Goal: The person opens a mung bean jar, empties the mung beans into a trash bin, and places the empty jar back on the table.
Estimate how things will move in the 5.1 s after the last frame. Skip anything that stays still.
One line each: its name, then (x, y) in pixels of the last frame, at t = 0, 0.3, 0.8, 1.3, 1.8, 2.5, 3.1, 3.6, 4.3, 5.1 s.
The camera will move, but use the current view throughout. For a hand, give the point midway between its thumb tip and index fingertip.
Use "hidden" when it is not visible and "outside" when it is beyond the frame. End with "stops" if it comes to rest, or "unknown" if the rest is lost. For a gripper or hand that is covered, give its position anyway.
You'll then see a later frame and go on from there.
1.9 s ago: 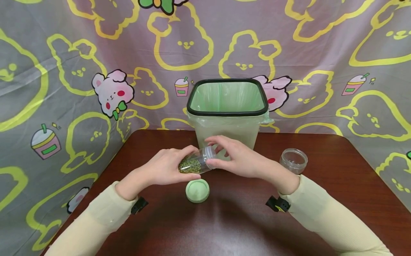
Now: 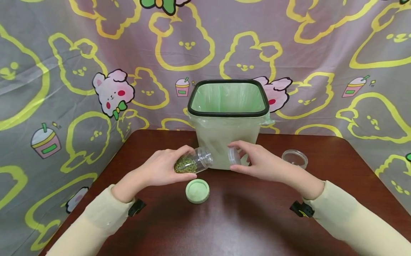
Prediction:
clear jar of mung beans: (192, 162) (191, 162) (189, 162) (187, 162) (187, 161) (187, 159) (186, 158) stops
translucent round jar lid: (234, 157) (242, 172) (247, 185) (248, 188) stops
left hand: (195, 166) (193, 166) (191, 166) (190, 166) (189, 165) (190, 163) (189, 162) (188, 162) stops
right hand: (230, 159) (237, 174) (244, 189) (247, 193) (246, 193) (235, 156) (247, 102) (250, 92) (256, 99) (258, 110)

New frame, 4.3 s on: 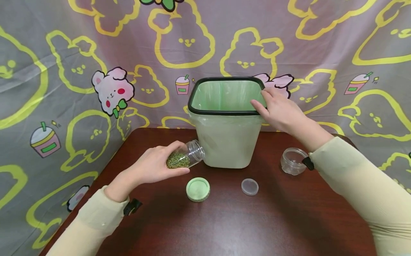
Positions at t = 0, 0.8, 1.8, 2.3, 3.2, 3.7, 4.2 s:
clear jar of mung beans: (184, 156) (184, 155) (176, 124) (176, 110) (179, 91) (187, 82) (195, 76)
left hand: (187, 160) (186, 159) (179, 129) (179, 114) (183, 97) (190, 87) (197, 80)
right hand: (257, 97) (259, 108) (255, 99) (255, 99) (255, 100) (255, 96) (255, 96)

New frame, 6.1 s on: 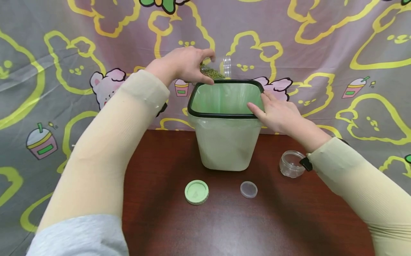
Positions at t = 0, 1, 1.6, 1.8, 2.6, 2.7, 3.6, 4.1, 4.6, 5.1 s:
clear jar of mung beans: (214, 68) (213, 78) (211, 76) (210, 76) (210, 76) (209, 75) (210, 66) (213, 76) (211, 78) (209, 77)
left hand: (214, 72) (212, 78) (210, 78) (209, 77) (208, 76) (208, 77) (210, 68) (210, 77) (208, 79) (207, 78)

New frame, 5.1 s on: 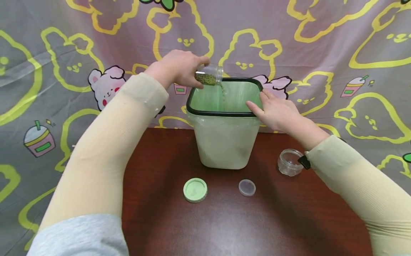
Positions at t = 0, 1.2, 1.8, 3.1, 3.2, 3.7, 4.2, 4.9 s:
clear jar of mung beans: (207, 75) (208, 71) (208, 72) (207, 64) (208, 67) (206, 62) (206, 69) (205, 67)
left hand: (206, 76) (208, 71) (208, 72) (206, 68) stops

